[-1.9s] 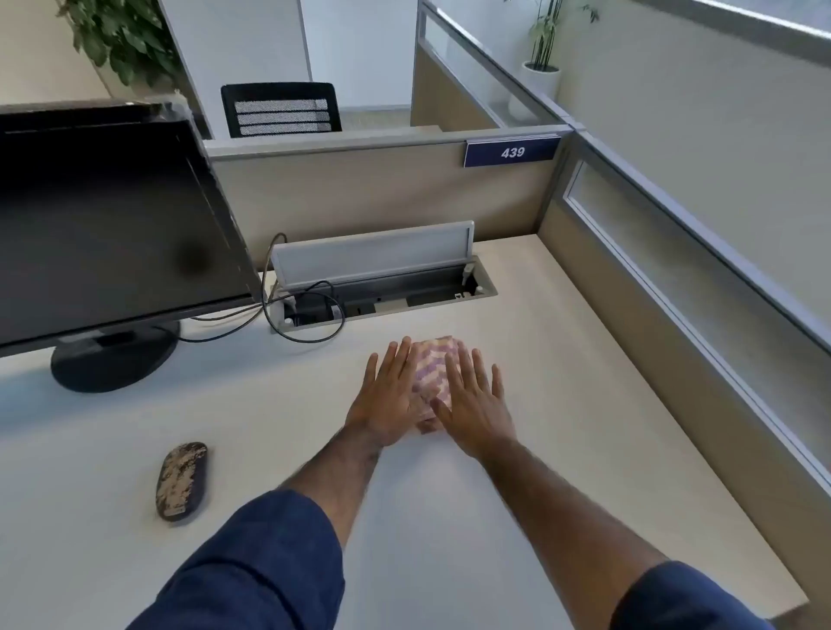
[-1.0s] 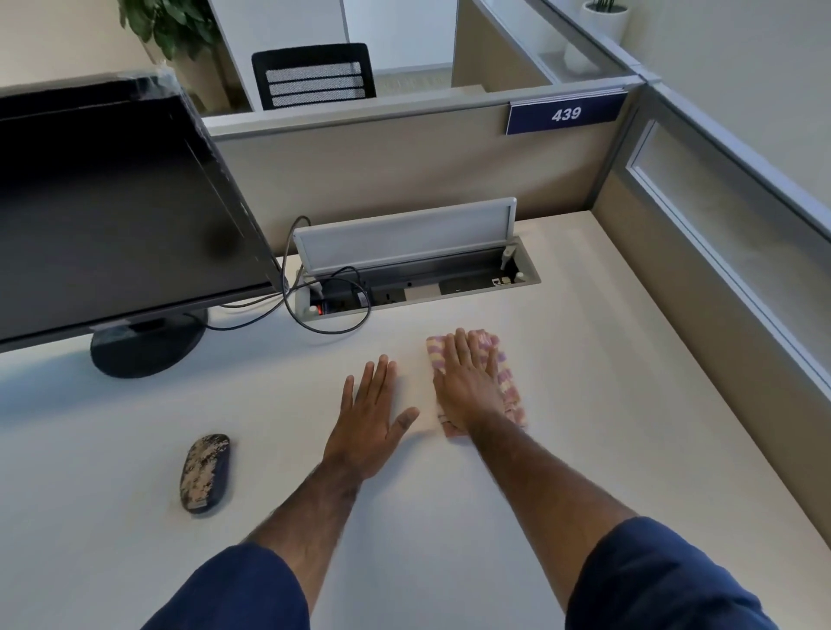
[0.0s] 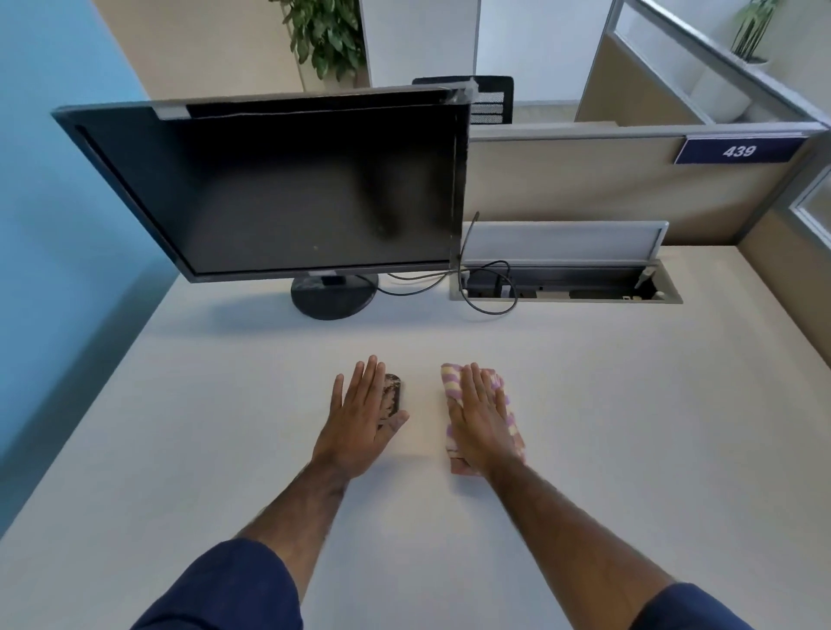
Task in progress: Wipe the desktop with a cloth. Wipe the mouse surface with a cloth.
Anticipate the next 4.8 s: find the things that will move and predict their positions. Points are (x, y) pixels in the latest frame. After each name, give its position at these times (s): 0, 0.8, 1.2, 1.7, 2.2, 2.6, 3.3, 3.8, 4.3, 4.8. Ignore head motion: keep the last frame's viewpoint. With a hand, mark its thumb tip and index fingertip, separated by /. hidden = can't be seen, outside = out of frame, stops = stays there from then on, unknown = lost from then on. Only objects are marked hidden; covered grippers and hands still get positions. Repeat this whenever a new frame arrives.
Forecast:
pink and purple patterned cloth: (480, 416) (456, 413) (437, 399) (432, 398) (433, 402) (438, 402) (451, 404) (443, 402) (443, 404) (446, 409)
left hand: (400, 411)/(378, 365) (378, 435)/(361, 369) (384, 428)/(369, 368) stops
right hand: (455, 396)/(468, 367) (429, 395)/(442, 366) (409, 380)/(417, 355) (402, 383)/(398, 357) (399, 410)/(395, 361) (406, 412)/(392, 365) (429, 419)/(399, 377) (415, 411)/(387, 380) (420, 416)/(390, 380) (421, 424)/(392, 384)

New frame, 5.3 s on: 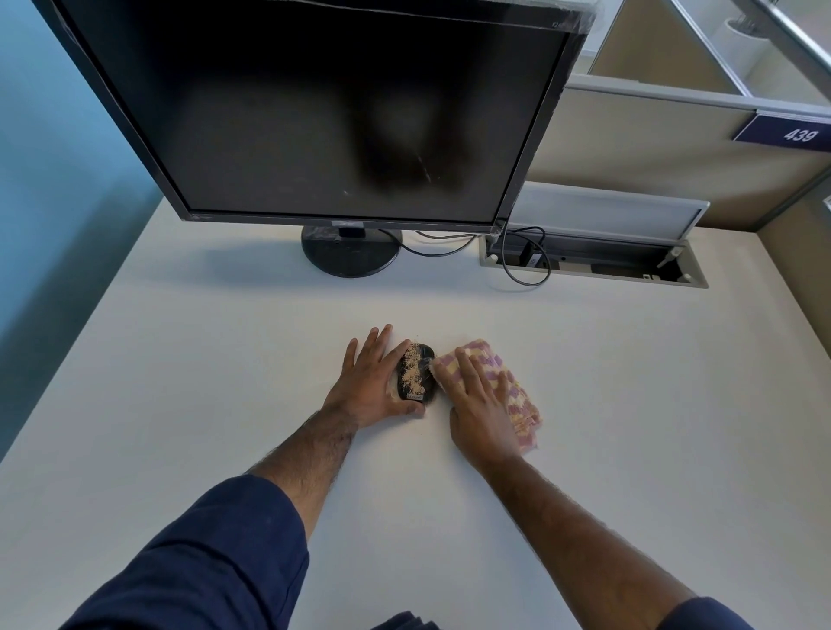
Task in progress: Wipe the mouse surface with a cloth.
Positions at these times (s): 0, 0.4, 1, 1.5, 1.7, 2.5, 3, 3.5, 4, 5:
pink and purple patterned cloth: (495, 394) (491, 395) (490, 393) (487, 390) (490, 384) (481, 371) (488, 384) (495, 399) (488, 377) (488, 407)
right hand: (467, 407)/(439, 361) (463, 421)/(430, 380) (454, 411)/(432, 369) (454, 400)/(435, 359) (457, 387)/(441, 344) (451, 378)/(427, 331) (455, 388)/(429, 350) (462, 414)/(435, 372) (451, 369)/(431, 337) (443, 418)/(423, 384)

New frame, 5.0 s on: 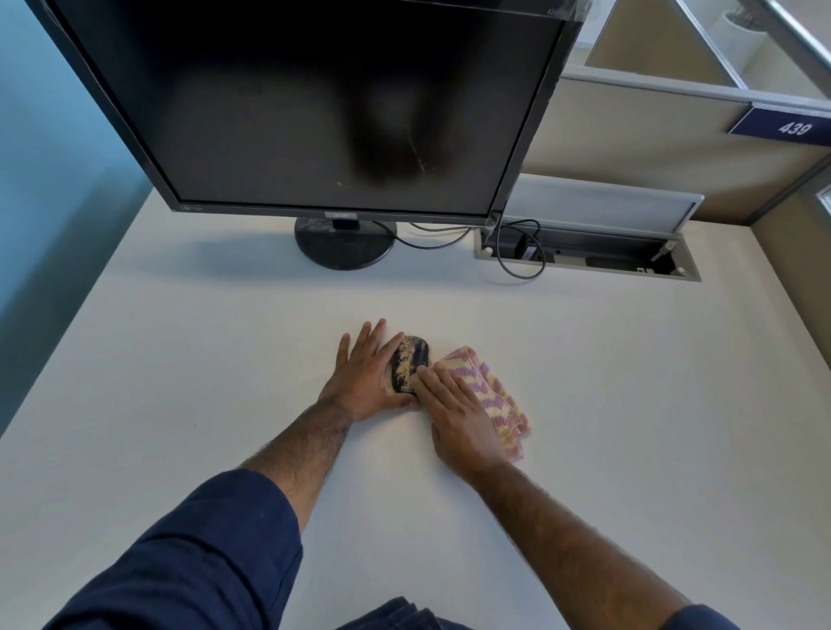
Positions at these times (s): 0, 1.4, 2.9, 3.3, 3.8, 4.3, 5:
pink and purple patterned cloth: (482, 399) (486, 404) (471, 346) (472, 347) (478, 351) (483, 372) (478, 372)
right hand: (437, 411)/(416, 377) (444, 417)/(423, 387) (420, 351)/(408, 328) (427, 345)/(414, 327) (431, 347)/(420, 324) (442, 376)/(423, 349) (439, 370)/(421, 347)

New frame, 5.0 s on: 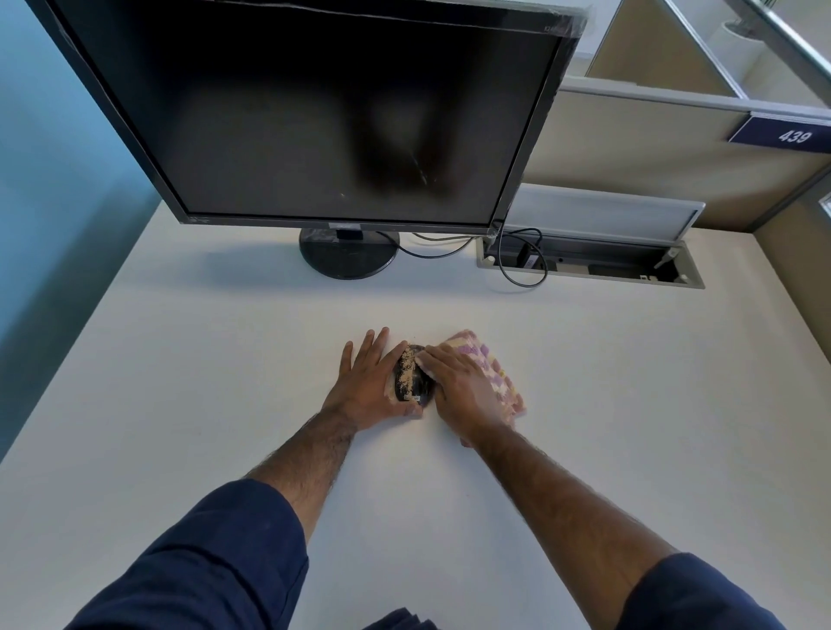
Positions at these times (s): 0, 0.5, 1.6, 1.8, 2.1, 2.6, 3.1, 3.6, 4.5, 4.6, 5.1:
pink and purple patterned cloth: (480, 381) (481, 400) (472, 402) (465, 401) (462, 398) (462, 397) (458, 398) (467, 403) (473, 406) (473, 407) (466, 406)
left hand: (423, 410)/(400, 339) (423, 408)/(400, 339) (422, 405)/(401, 339) (416, 403)/(400, 339) (415, 402)/(400, 340) (418, 405)/(401, 339) (413, 395)/(401, 339) (421, 406)/(401, 340) (412, 358)/(378, 318) (415, 362)/(375, 317) (414, 363)/(371, 310)
right hand: (441, 379)/(423, 356) (440, 409)/(424, 376) (431, 405)/(419, 374) (422, 406)/(413, 372) (415, 406)/(404, 378) (420, 400)/(410, 366) (417, 413)/(404, 387) (422, 405)/(413, 382) (439, 409)/(424, 380) (436, 412)/(421, 381) (428, 425)/(410, 398)

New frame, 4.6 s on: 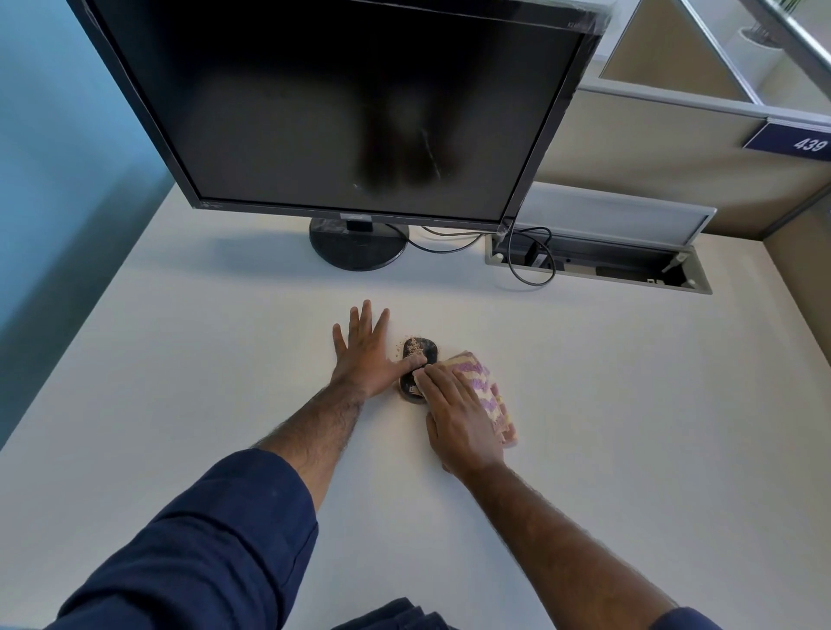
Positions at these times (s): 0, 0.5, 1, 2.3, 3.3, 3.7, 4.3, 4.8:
pink and purple patterned cloth: (478, 401) (471, 400) (469, 400) (485, 403) (480, 408) (485, 399) (461, 368) (460, 353)
left hand: (421, 355)/(383, 309) (421, 356)/(379, 302) (422, 357)/(377, 303) (422, 357)/(377, 304) (421, 357)/(377, 303) (427, 372)/(373, 314) (423, 376)/(369, 316) (430, 375)/(367, 317)
right hand: (440, 405)/(427, 374) (432, 417)/(416, 390) (431, 409)/(418, 384) (452, 402)/(439, 372) (444, 415)/(428, 400) (465, 382)/(449, 365) (428, 378)/(413, 363) (428, 361)/(414, 346)

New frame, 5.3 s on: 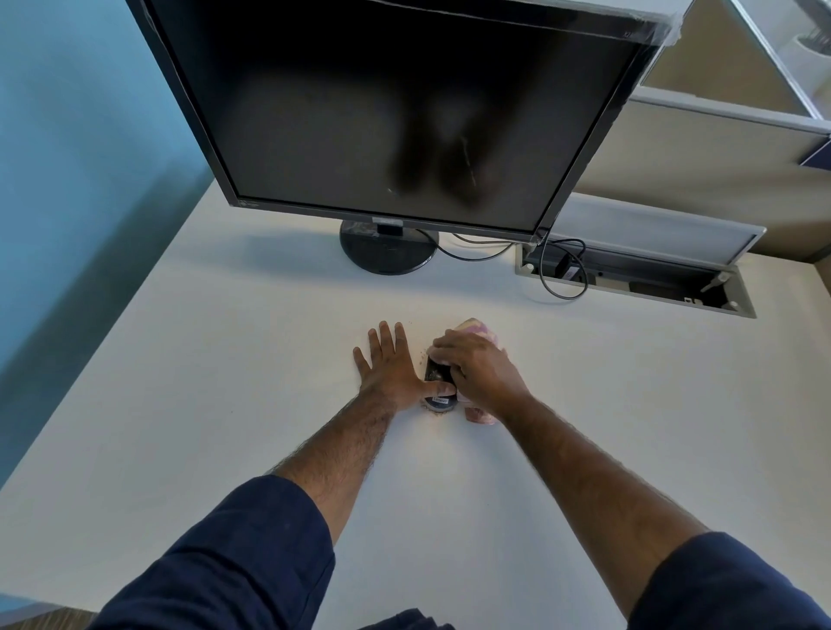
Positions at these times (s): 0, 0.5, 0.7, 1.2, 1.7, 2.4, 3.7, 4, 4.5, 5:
pink and purple patterned cloth: (480, 366) (481, 368) (481, 367) (473, 374) (481, 364) (473, 364) (474, 390) (492, 365) (474, 392) (480, 404)
right hand: (454, 362)/(435, 350) (441, 354)/(444, 332) (448, 341)/(439, 332) (437, 363)/(425, 352) (455, 332)/(444, 328) (446, 338)/(436, 335) (451, 370)/(444, 362) (487, 328)/(477, 339) (450, 370)/(443, 334) (458, 381)/(442, 364)

